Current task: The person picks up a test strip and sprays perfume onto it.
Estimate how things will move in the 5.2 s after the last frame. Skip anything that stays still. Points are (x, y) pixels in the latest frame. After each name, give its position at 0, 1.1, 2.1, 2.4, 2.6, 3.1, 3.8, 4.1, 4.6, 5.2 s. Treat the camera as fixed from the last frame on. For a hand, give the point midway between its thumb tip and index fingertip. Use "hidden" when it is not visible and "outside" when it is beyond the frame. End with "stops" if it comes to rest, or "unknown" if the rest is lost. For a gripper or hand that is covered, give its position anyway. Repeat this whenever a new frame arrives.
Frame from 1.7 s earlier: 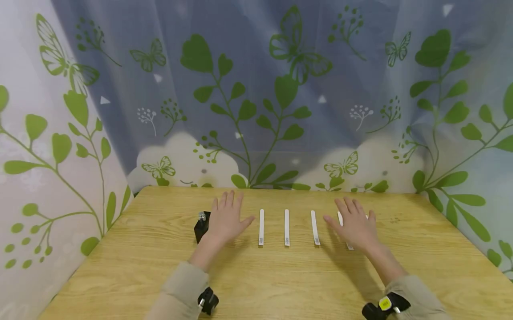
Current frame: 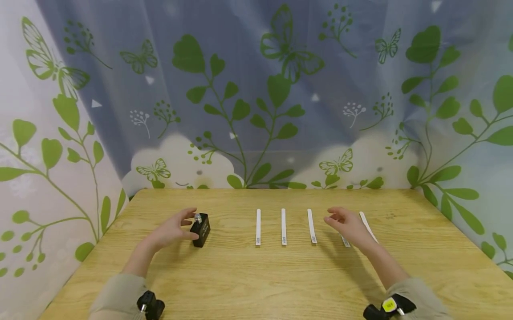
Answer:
left hand: (202, 217) (204, 219) (206, 220) (205, 222) (205, 222) (206, 217) (211, 219) stops
right hand: (321, 211) (293, 223) (265, 230) (262, 231) (261, 232) (261, 232) (259, 240) stops

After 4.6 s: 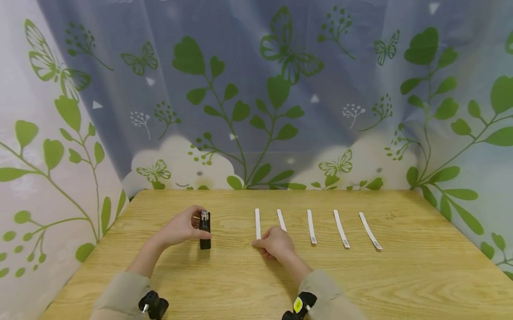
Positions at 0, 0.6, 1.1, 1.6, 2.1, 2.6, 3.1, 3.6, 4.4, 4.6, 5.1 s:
black perfume bottle: (205, 230) (205, 232) (204, 232) (205, 233) (205, 233) (204, 231) (207, 223) (213, 223) (225, 226) (227, 226) (230, 228)
white paper test strip: (258, 227) (252, 227) (252, 227) (242, 235) (239, 237) (241, 234) (250, 222) (264, 215) (277, 214) stops
left hand: (212, 218) (212, 220) (212, 221) (213, 222) (212, 223) (211, 219) (212, 212) (221, 212) (236, 216) stops
right hand: (257, 240) (259, 241) (259, 238) (260, 240) (260, 240) (258, 239) (264, 232) (276, 227) (289, 226) stops

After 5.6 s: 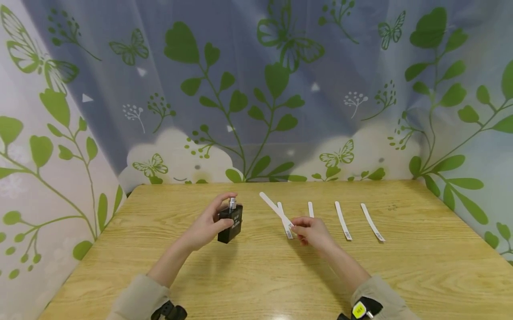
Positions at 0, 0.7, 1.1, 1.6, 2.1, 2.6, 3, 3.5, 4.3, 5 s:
white paper test strip: (277, 211) (281, 212) (286, 218) (283, 228) (280, 235) stops
left hand: (237, 204) (243, 209) (245, 210) (248, 213) stops
right hand: (289, 222) (291, 226) (295, 234) (292, 245) (291, 251) stops

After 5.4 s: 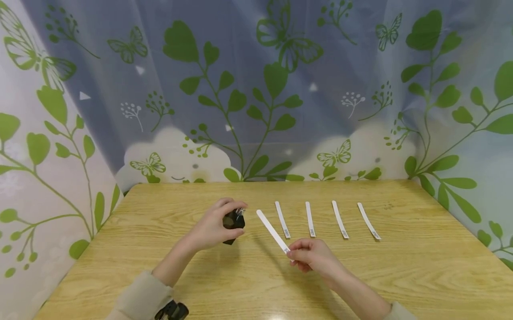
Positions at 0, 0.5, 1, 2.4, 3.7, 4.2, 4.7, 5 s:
black perfume bottle: (233, 224) (233, 223) (228, 219) (215, 213) (217, 219) (222, 229) (229, 242) (228, 242)
white paper test strip: (274, 233) (275, 230) (271, 214) (247, 220) stops
left hand: (248, 215) (246, 211) (240, 208) (227, 200) (229, 206) (235, 216) (244, 228) (244, 229)
right hand: (286, 249) (284, 246) (279, 232) (249, 229) (272, 217) (289, 217) (294, 222) (292, 226)

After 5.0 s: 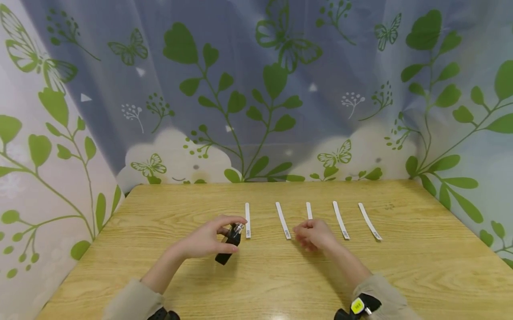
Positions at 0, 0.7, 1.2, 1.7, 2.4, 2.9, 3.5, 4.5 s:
white paper test strip: (283, 220) (283, 219) (283, 218) (284, 219) (275, 221) (273, 221) (271, 214) (289, 212)
white paper test strip: (309, 212) (320, 212) (323, 214) (322, 218) stops
right hand: (293, 227) (286, 228) (286, 231) (286, 231) (288, 233) (287, 232) (281, 228) (289, 230)

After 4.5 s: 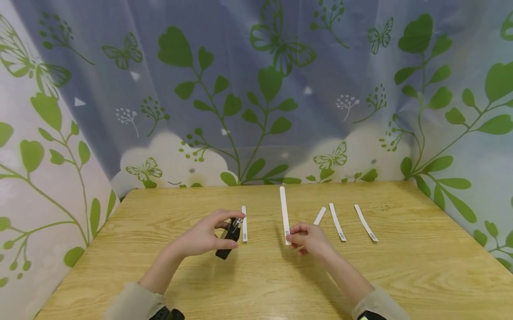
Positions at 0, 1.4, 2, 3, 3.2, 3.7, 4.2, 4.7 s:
black perfume bottle: (229, 238) (234, 218) stops
white paper test strip: (285, 215) (272, 228) (270, 231) stops
left hand: (243, 225) (247, 207) (248, 209) stops
right hand: (285, 232) (275, 241) (274, 243) stops

